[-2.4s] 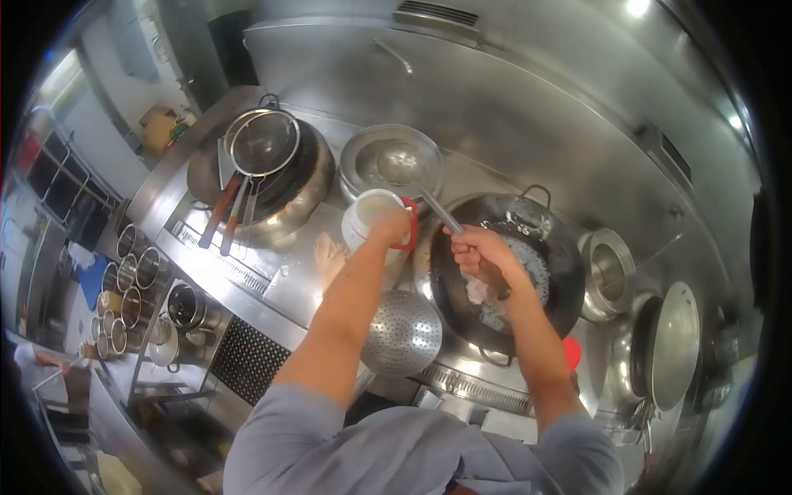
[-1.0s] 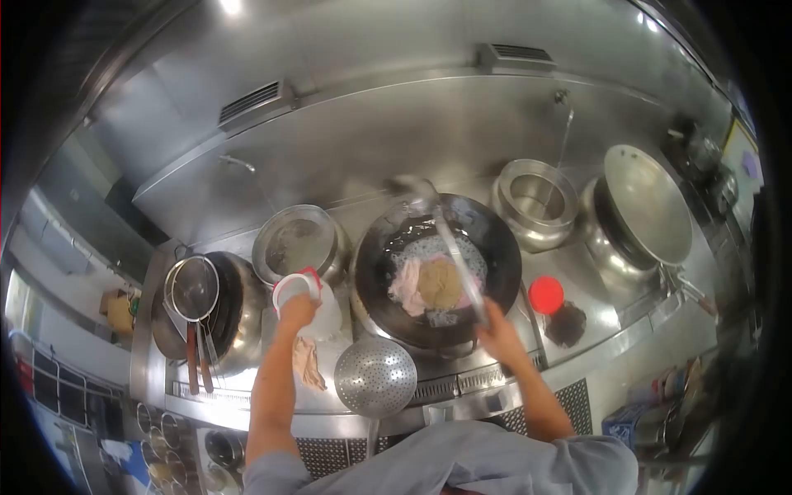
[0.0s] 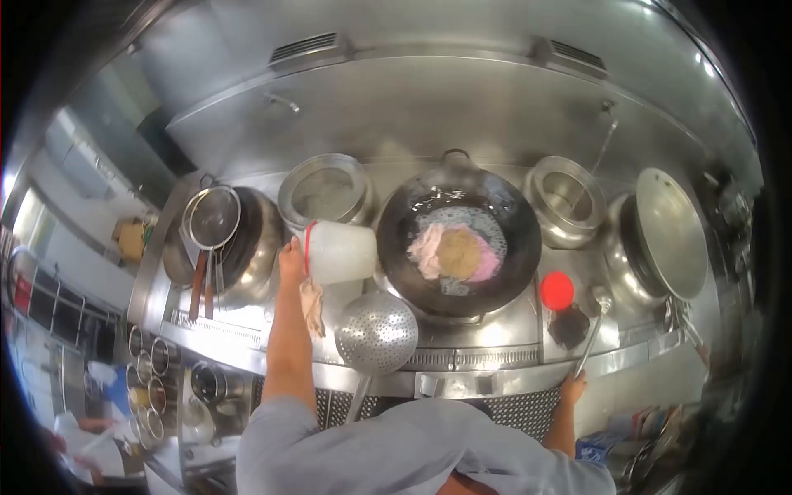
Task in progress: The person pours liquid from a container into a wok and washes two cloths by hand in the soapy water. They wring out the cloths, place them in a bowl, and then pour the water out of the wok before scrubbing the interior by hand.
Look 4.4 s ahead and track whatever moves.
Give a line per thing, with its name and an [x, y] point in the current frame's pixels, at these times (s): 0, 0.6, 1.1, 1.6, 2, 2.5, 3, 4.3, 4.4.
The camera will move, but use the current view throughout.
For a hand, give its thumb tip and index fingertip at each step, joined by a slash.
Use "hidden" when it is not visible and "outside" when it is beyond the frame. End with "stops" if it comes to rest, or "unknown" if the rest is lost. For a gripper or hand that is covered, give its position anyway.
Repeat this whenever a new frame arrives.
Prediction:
white plastic jar with red handle: [337, 252] [309, 221] [313, 263] [312, 249] [320, 252] [301, 250] [321, 250] [316, 248] [314, 248]
long-handled metal ladle: [592, 334] [610, 295] [375, 197] [345, 215] [366, 228] [424, 235] [426, 239] [353, 215] [357, 221]
left hand: [293, 240]/[299, 246] [280, 248]/[294, 238] [308, 242]/[303, 245] [335, 234]/[335, 239] [335, 236]/[327, 239] [291, 215]/[286, 228] [278, 253]/[290, 252] [342, 224]/[334, 227] [342, 234]/[331, 228]
right hand: [571, 372]/[584, 369] [588, 330]/[591, 322] [382, 234]/[383, 231] [353, 227]/[345, 230] [388, 282]/[383, 263] [430, 300]/[427, 276] [430, 307]/[428, 283] [370, 255]/[365, 244] [383, 269]/[380, 247]

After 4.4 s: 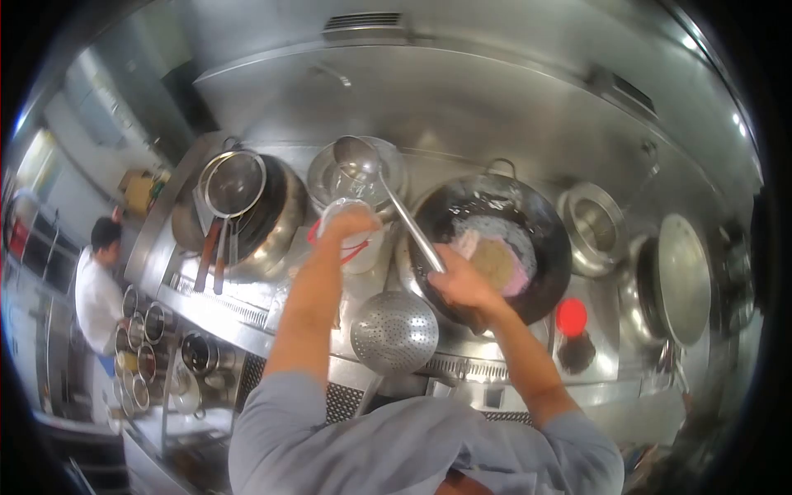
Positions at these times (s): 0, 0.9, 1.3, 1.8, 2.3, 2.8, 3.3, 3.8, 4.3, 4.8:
white plastic jar with red handle: [349, 236] [339, 232] [357, 211] [314, 154] [289, 160] [362, 163] [618, 310] [634, 355] stops
long-handled metal ladle: [403, 217] [602, 361] [601, 350] stops
left hand: [384, 227]/[370, 218] [312, 210]/[311, 215] [318, 233]/[334, 221] [297, 197]/[310, 183] [280, 204]/[295, 190] [326, 206]/[344, 195] [627, 318]/[626, 312] [642, 375]/[642, 359] [536, 432]/[526, 429] outside
right hand: [434, 276]/[430, 251] [586, 399]/[600, 388] [595, 395]/[602, 389] [558, 464]/[564, 458] [528, 470]/[531, 465] [518, 482]/[519, 478] [559, 461]/[559, 456] [552, 478]/[547, 479] [573, 438]/[571, 442] [541, 442]/[541, 443]

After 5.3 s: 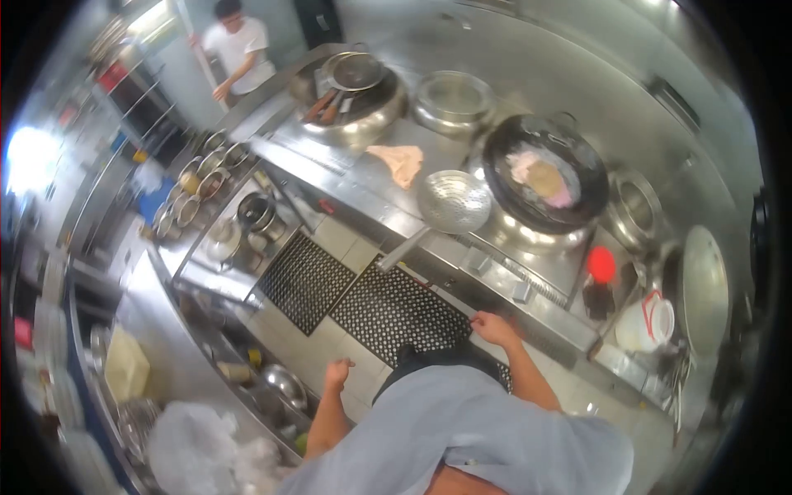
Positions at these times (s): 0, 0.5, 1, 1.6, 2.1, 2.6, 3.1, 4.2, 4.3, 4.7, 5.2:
pale peach-white cloth: [520, 166] [520, 166] [520, 166] [546, 158] [575, 131] [542, 165] [534, 186] [538, 183] [536, 168] [533, 175] [542, 188]
left hand: [349, 360]/[350, 360] [361, 387]/[364, 392] [386, 314]/[386, 321] [510, 171]/[511, 162] [571, 118]/[567, 123] [546, 137]/[554, 149] [536, 172]/[540, 170] [545, 154]/[552, 162] [549, 164]/[556, 172] [537, 156]/[548, 158] [550, 159]/[551, 166]
right hand: [474, 326]/[475, 319] [486, 278]/[485, 266] [543, 182]/[544, 181] [563, 140]/[564, 143] [602, 108]/[597, 111] [552, 138]/[554, 140] [542, 181]/[543, 185] [546, 162]/[543, 168] [534, 158]/[537, 160] [534, 164]/[537, 171] [552, 164]/[550, 167]

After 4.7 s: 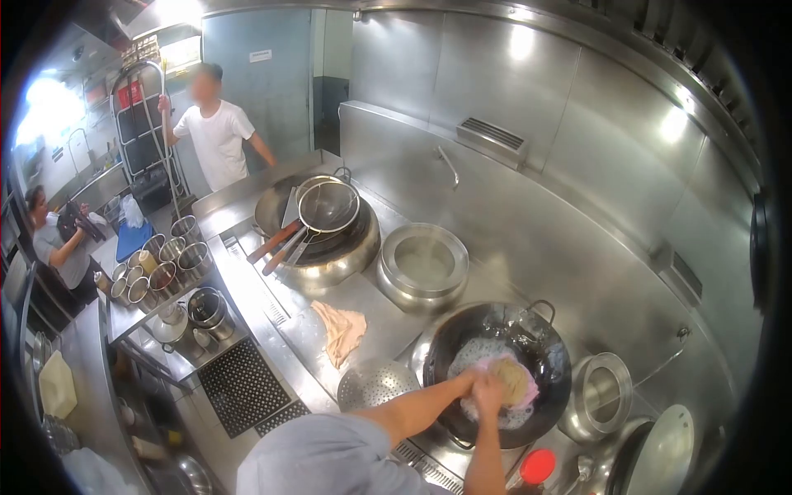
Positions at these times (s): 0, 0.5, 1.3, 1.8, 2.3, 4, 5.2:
pale peach-white cloth: [478, 385] [483, 401] [479, 397] [488, 400] [491, 394] [478, 400] [483, 391]
left hand: [488, 369]/[500, 370] [502, 375]/[502, 379] [487, 383]/[487, 382] [504, 389]/[505, 387] [500, 389]/[498, 387] [495, 385]/[496, 385] [494, 383]/[498, 389]
right hand: [483, 375]/[486, 379] [503, 379]/[502, 377] [491, 382]/[491, 388] [508, 374]/[504, 378] [516, 368]/[508, 375] [497, 374]/[502, 369] [505, 370]/[501, 373]

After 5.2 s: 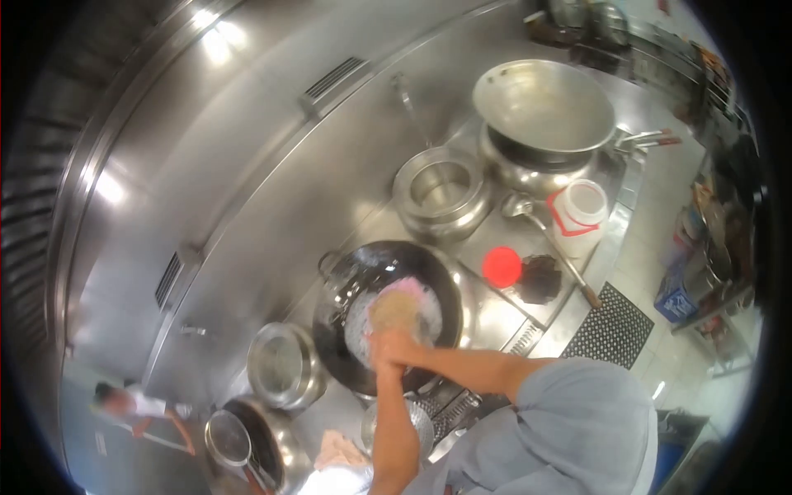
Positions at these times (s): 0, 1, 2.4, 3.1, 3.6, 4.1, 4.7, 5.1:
pale peach-white cloth: [390, 350] [377, 337] [383, 354] [397, 349] [407, 351] [406, 340] [390, 350] [388, 322]
left hand: [382, 339]/[392, 331] [349, 332]/[364, 323] [372, 335]/[385, 329] [366, 333]/[381, 326] [394, 333]/[394, 328] [382, 327]/[393, 328] [401, 334]/[393, 327] [394, 340]/[381, 338]
right hand: [369, 329]/[376, 327] [383, 328]/[385, 333] [379, 363]/[384, 359] [386, 344]/[391, 347] [375, 346]/[379, 343] [382, 323]/[388, 320] [377, 340]/[382, 341] [388, 298]/[391, 307]

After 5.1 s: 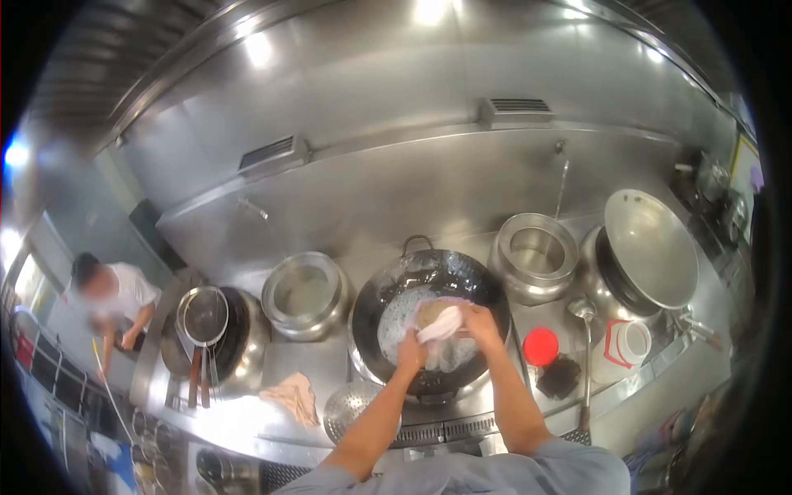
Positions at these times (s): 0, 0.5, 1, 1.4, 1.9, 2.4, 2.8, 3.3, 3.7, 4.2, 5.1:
pale peach-white cloth: [439, 325] [439, 330] [434, 351] [432, 359] [432, 363] [428, 367] [357, 401] [366, 415] stops
bright pink cloth: [458, 303] [458, 303] [458, 303] [458, 303] [458, 303] [458, 303] [466, 309] [453, 311] [435, 345] [436, 297] [433, 326]
left hand: [431, 343]/[420, 334] [446, 332]/[433, 319] [426, 325]/[430, 327] [431, 333]/[433, 331] [425, 368]/[430, 354] [423, 373]/[420, 367] [365, 407]/[355, 398] [359, 416]/[355, 409] [425, 362]/[414, 341] [415, 267]/[407, 278] [406, 287]/[411, 289]
right hand: [459, 307]/[451, 316] [440, 321]/[433, 324] [428, 345]/[423, 333] [423, 372]/[421, 366] [426, 377]/[426, 372] [426, 374]/[428, 368] [451, 337]/[456, 326] [457, 335]/[456, 326] [427, 328]/[427, 324] [451, 243]/[451, 243] [449, 295]/[442, 296]

